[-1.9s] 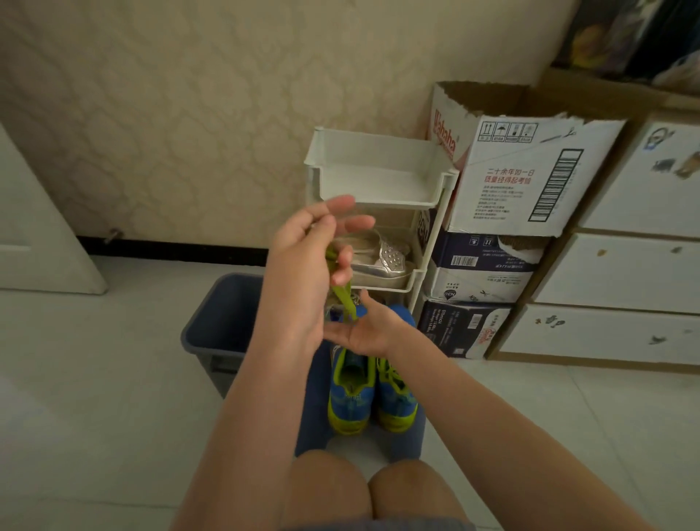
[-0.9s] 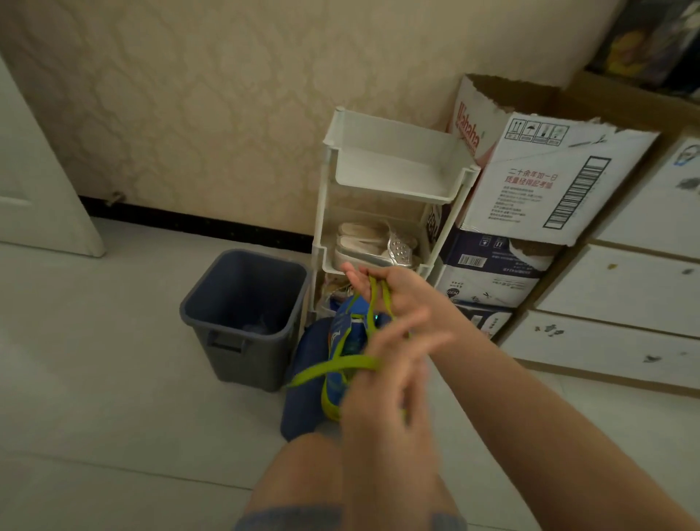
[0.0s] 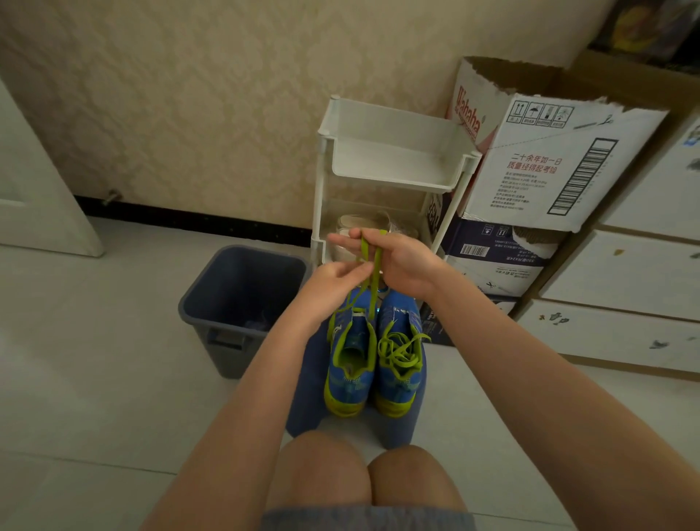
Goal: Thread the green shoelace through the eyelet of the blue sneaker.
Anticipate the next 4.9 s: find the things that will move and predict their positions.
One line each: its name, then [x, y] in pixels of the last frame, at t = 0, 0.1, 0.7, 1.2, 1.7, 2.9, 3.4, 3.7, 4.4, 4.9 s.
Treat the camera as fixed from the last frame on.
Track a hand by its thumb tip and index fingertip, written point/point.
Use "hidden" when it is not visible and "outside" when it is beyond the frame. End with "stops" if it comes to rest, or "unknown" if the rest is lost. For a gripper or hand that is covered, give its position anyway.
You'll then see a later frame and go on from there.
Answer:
green shoelace: [372, 268] [374, 274] [379, 286] [387, 292] [375, 291] [355, 307] [357, 305] stops
left hand: [374, 262]/[375, 263] [377, 268]/[380, 271] [383, 297]/[398, 297] [385, 349]/[399, 347] [368, 358]/[384, 349] [334, 309]/[340, 304] [355, 317]/[345, 314] [347, 313]/[342, 313] stops
right hand: [360, 231]/[347, 238] [362, 233]/[351, 237] [374, 227]/[362, 227] [392, 218]/[381, 211] [387, 215]/[374, 209] [372, 308]/[385, 316] [380, 306]/[389, 309] [384, 301]/[391, 305] [389, 297]/[392, 310] [394, 281]/[394, 289]

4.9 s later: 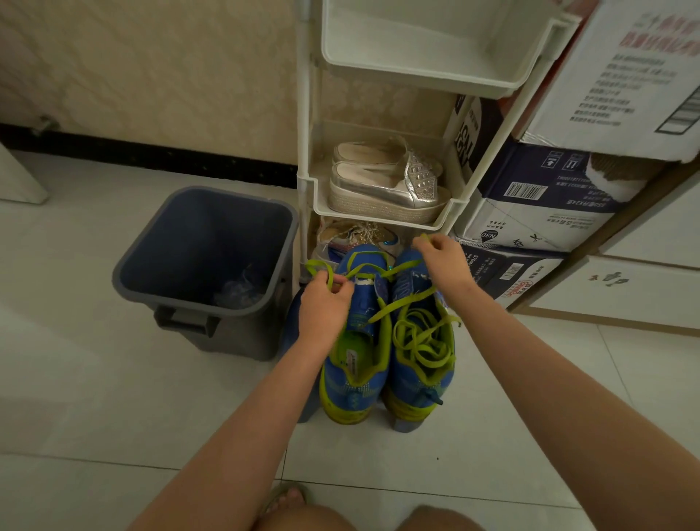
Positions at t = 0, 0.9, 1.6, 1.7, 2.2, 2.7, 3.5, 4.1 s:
green shoelace: [366, 269] [364, 274] [368, 274] [365, 275] [380, 268] [358, 275] [348, 275] [348, 275]
left hand: [350, 277]/[346, 283] [298, 246]/[300, 246] [359, 275]/[360, 278] [346, 274]/[349, 279] [354, 277]/[347, 279] [343, 276]/[349, 287] [335, 279]/[341, 276] [336, 278]/[343, 278]
right hand: [415, 237]/[414, 248] [408, 261]/[404, 253] [412, 254]/[406, 255] [392, 260]/[389, 258] [358, 327]/[360, 314] [355, 293]/[359, 295] [354, 272]/[355, 275] [358, 272]/[360, 270]

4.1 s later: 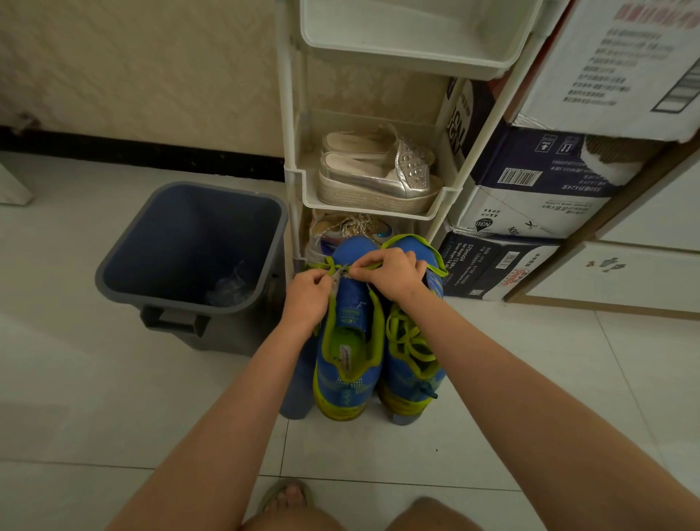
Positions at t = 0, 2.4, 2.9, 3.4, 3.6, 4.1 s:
green shoelace: [339, 268] [312, 254] [324, 273] [336, 269] stops
right hand: [349, 265]/[351, 263] [331, 256]/[338, 278] [310, 285]/[319, 294] [355, 266]/[353, 276] [382, 251]/[372, 250] [368, 269]/[365, 267]

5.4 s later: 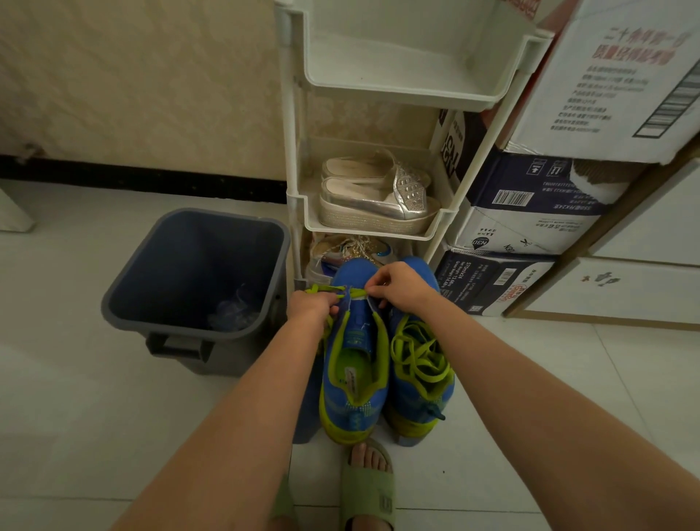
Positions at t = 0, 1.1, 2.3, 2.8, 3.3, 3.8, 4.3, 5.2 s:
green shoelace: [341, 291] [335, 290] [345, 291] [346, 291] [336, 290] [332, 289] [325, 286] [353, 253]
left hand: [336, 297]/[333, 300] [334, 297]/[338, 296] [335, 296]/[328, 298] [334, 298]/[332, 302] [331, 288]/[337, 289] [338, 294]/[339, 294] [330, 298]/[333, 300] [316, 267]/[319, 266]
right hand: [368, 287]/[367, 292] [353, 293]/[355, 295] [374, 289]/[374, 289] [368, 283]/[368, 282] [358, 294]/[356, 289] [356, 293]/[356, 294] [330, 290]/[336, 282] [365, 207]/[364, 211]

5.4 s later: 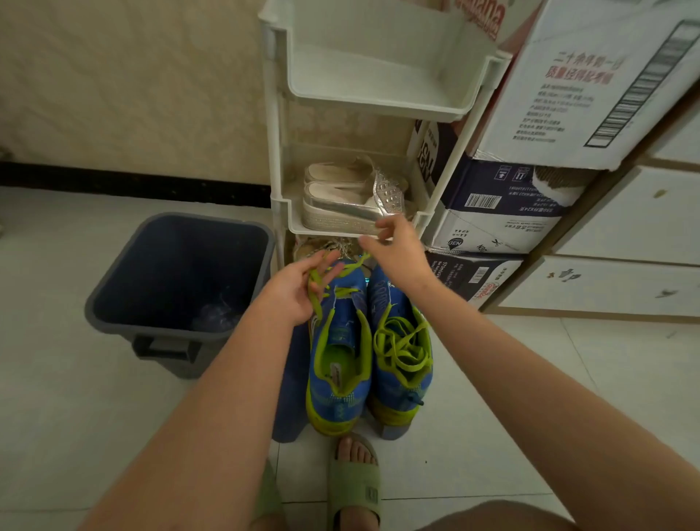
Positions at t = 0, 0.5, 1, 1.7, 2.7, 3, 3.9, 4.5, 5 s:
blue sneaker with green trim: [339, 347] [339, 347] [339, 347] [339, 347] [341, 347] [348, 347] [353, 347] stops
left hand: [324, 259]/[328, 255] [343, 252]/[355, 241] [306, 262]/[320, 263] [352, 273]/[354, 276] [351, 289]/[337, 292] [344, 282]/[334, 288] [354, 285]/[333, 284] [354, 289]/[338, 289] [344, 288]/[336, 286]
right hand: [359, 234]/[370, 227] [343, 262]/[339, 264] [379, 223]/[374, 229] [356, 224]/[349, 231] [367, 294]/[366, 298] [368, 293]/[365, 297] [366, 295]/[365, 303] stops

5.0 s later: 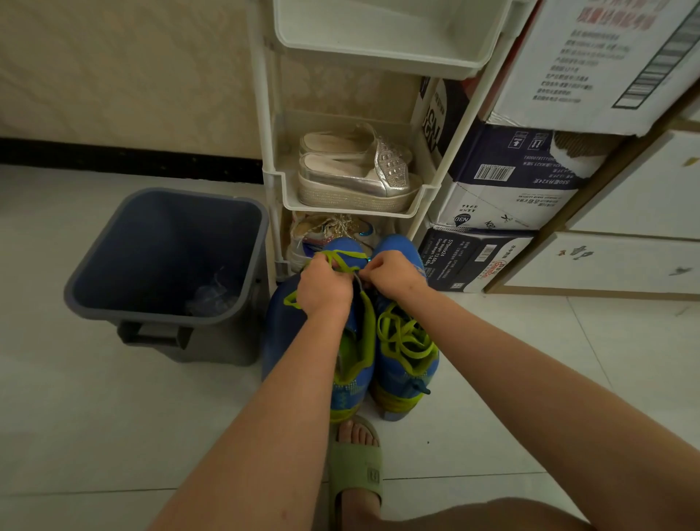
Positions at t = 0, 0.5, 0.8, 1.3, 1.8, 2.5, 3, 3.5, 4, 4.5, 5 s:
green shoelace: [342, 261] [366, 272] [342, 268] [343, 269] [343, 267] [342, 267] [353, 255] [364, 272] [345, 273] stops
blue sneaker with green trim: [354, 331] [342, 330] [345, 330] [341, 331] [343, 330] [344, 330] [348, 329] [340, 330] stops
left hand: [344, 268]/[335, 267] [298, 271]/[294, 278] [310, 269]/[310, 276] [326, 243]/[303, 260] [322, 253]/[320, 258] [325, 235]/[330, 238] [348, 223]/[354, 223] [311, 252]/[324, 255] [313, 266]/[315, 265] [320, 266]/[314, 262] [334, 253]/[329, 258]
right hand: [364, 273]/[364, 285] [501, 188]/[496, 184] [364, 277]/[369, 276] [365, 271]/[364, 273] [366, 270]/[364, 273] [364, 268]/[364, 272] [367, 268]/[364, 271] [463, 222]/[450, 229] [368, 260]/[370, 263] [368, 276]/[361, 269] [373, 271]/[372, 278]

